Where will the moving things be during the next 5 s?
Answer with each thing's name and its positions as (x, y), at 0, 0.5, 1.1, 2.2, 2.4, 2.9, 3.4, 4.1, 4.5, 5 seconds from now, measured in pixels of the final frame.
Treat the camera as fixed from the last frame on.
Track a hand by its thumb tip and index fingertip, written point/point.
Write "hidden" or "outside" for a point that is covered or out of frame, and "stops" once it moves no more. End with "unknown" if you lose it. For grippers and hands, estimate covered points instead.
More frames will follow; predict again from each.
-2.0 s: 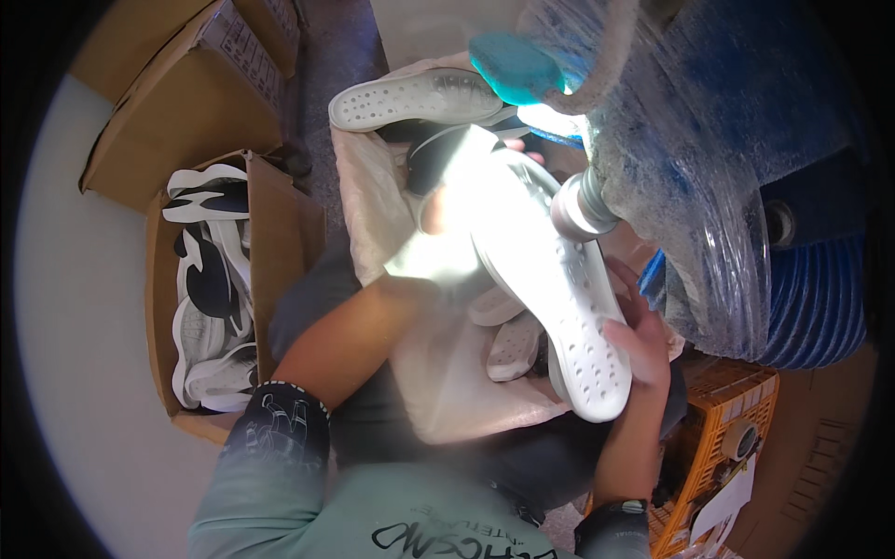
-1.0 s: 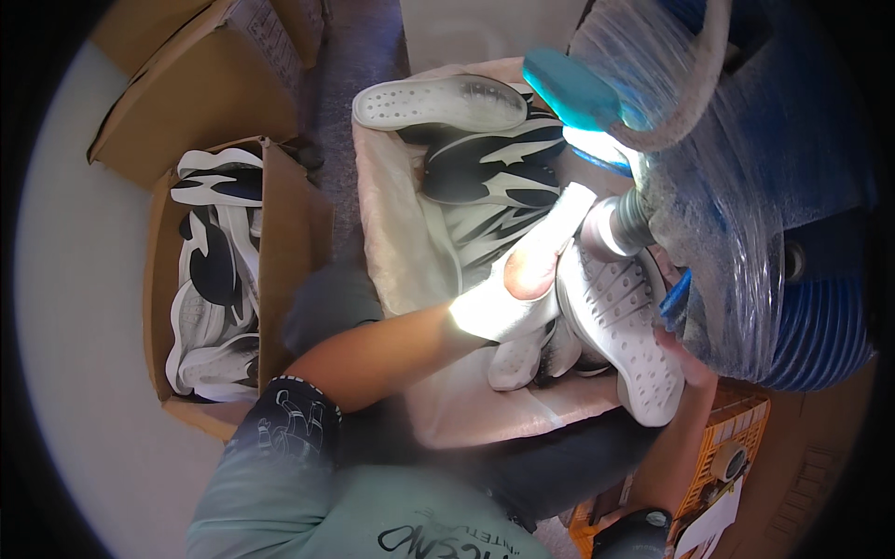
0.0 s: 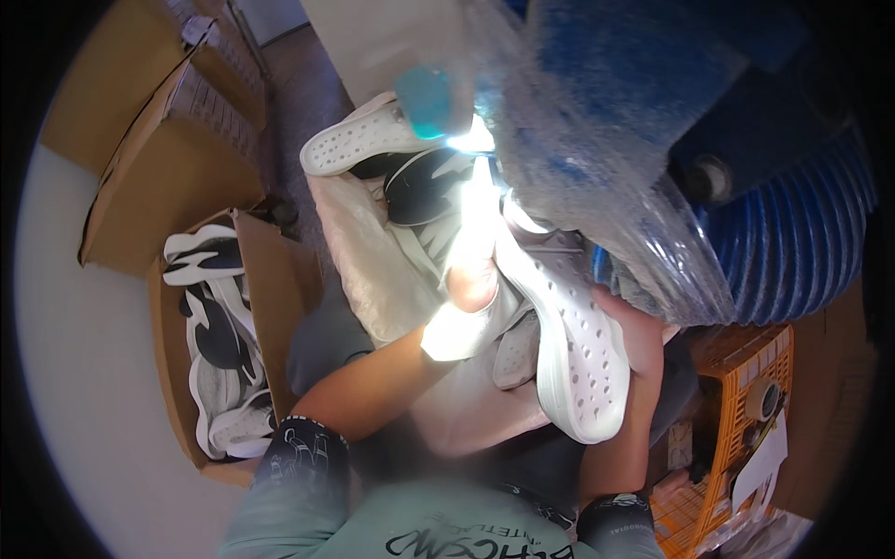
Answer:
white and black shoe sole: (562, 314) (538, 274) (537, 230) (545, 284) (542, 255) (486, 175) (459, 174) (574, 308) (396, 202) (229, 293)
left hand: (480, 226)/(523, 208) (473, 230)/(491, 213) (513, 211)/(518, 161) (487, 216)/(541, 205) (505, 204)/(518, 186) (439, 114)/(460, 103) (410, 132)/(433, 124) (470, 208)/(496, 213) (343, 174)/(369, 162) (225, 301)/(221, 307)
right hand: (598, 298)/(614, 265) (564, 233)/(572, 198) (603, 176)/(602, 155) (580, 411)/(600, 348) (589, 362)/(603, 304) (571, 263)/(571, 217) (542, 250)/(541, 214) (641, 444)/(647, 379) (547, 287)/(532, 259) (552, 275)/(549, 253)

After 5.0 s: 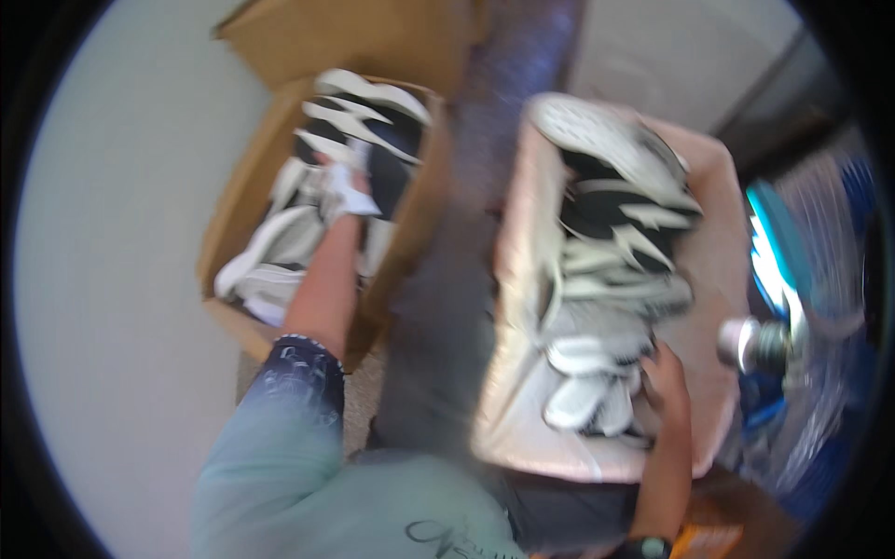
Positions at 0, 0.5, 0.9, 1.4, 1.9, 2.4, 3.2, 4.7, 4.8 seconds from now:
white and black shoe sole: (598, 351) (596, 352) (597, 359) (669, 346) (699, 339) (698, 399) (695, 408) (674, 424) (666, 418)
left hand: (347, 165)/(337, 167) (550, 175)/(559, 161) (614, 325)/(605, 314) (671, 207)/(687, 223) (679, 189)/(719, 210) (701, 267)/(742, 307) (732, 291)/(752, 334) (690, 317)/(717, 330) (687, 315)/(710, 323)
right hand: (644, 360)/(652, 340) (612, 374)/(612, 359) (630, 374)/(626, 372) (658, 444)/(677, 419) (699, 442)/(710, 424) (725, 412)/(746, 378) (693, 434)/(711, 409) (694, 433)/(708, 413) (688, 415)/(702, 395)

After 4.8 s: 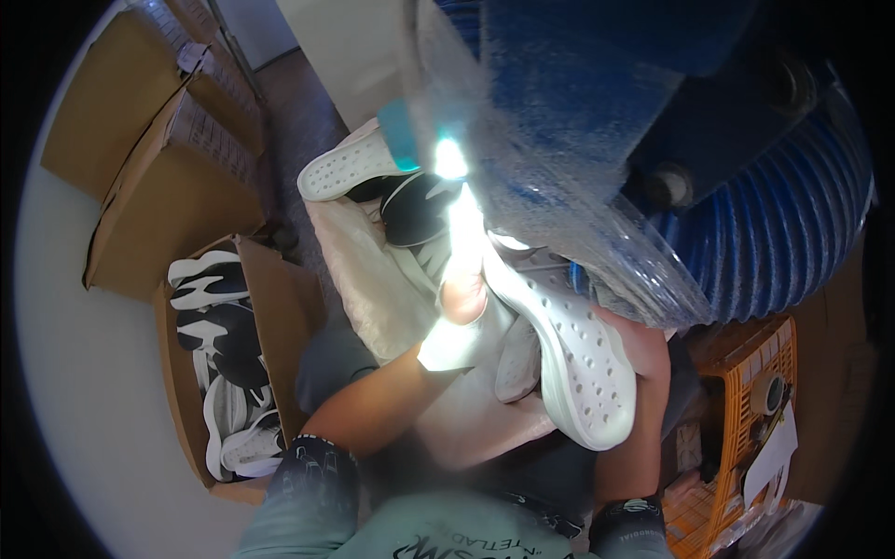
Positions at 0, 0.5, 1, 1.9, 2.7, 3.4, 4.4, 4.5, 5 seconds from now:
white and black shoe sole: (562, 333) (529, 302) (526, 256) (552, 307) (510, 215) (457, 195) (488, 223) (421, 208) (240, 392)
left hand: (476, 247)/(512, 230) (460, 242)/(463, 221) (479, 227)/(479, 162) (499, 241)/(530, 221) (475, 163)/(489, 141) (407, 151)/(423, 142) (437, 183)/(454, 166) (364, 186)/(379, 167) (225, 384)/(198, 392)
right hand: (592, 309)/(595, 280) (567, 238)/(572, 212) (575, 170)/(576, 151) (589, 436)/(610, 382) (595, 302)/(586, 267) (536, 264)/(540, 224) (589, 312)/(576, 275) (548, 268)/(533, 250) (564, 301)/(580, 288)

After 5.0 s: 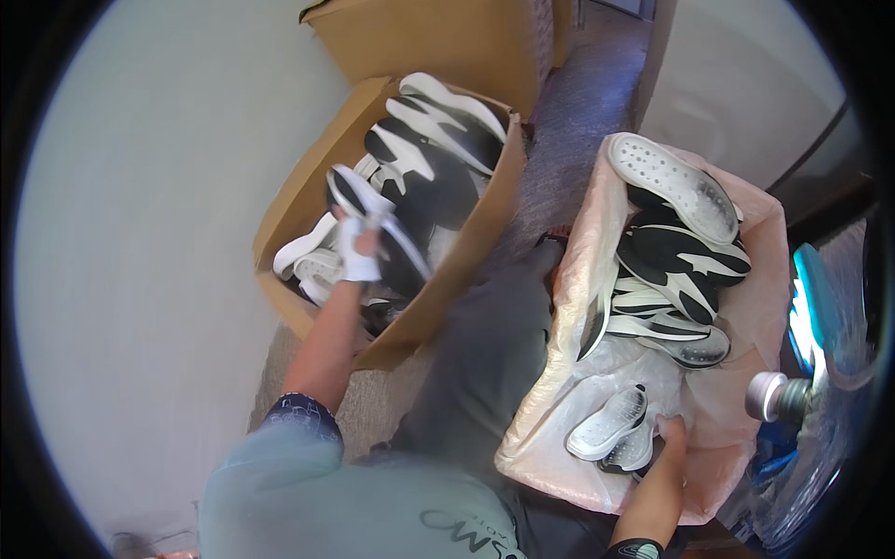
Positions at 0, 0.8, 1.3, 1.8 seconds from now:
white and black shoe sole: (380, 231) (413, 220) stops
white and black shoe sole: (607, 423) (621, 398) (692, 389) (717, 388)
left hand: (375, 211)/(339, 193) (670, 308)/(676, 312) (712, 259)/(735, 279) (753, 289)/(770, 289)
right hand: (656, 417)/(671, 419) (661, 417)/(660, 408) (681, 480)/(697, 466) (713, 497)/(721, 483)

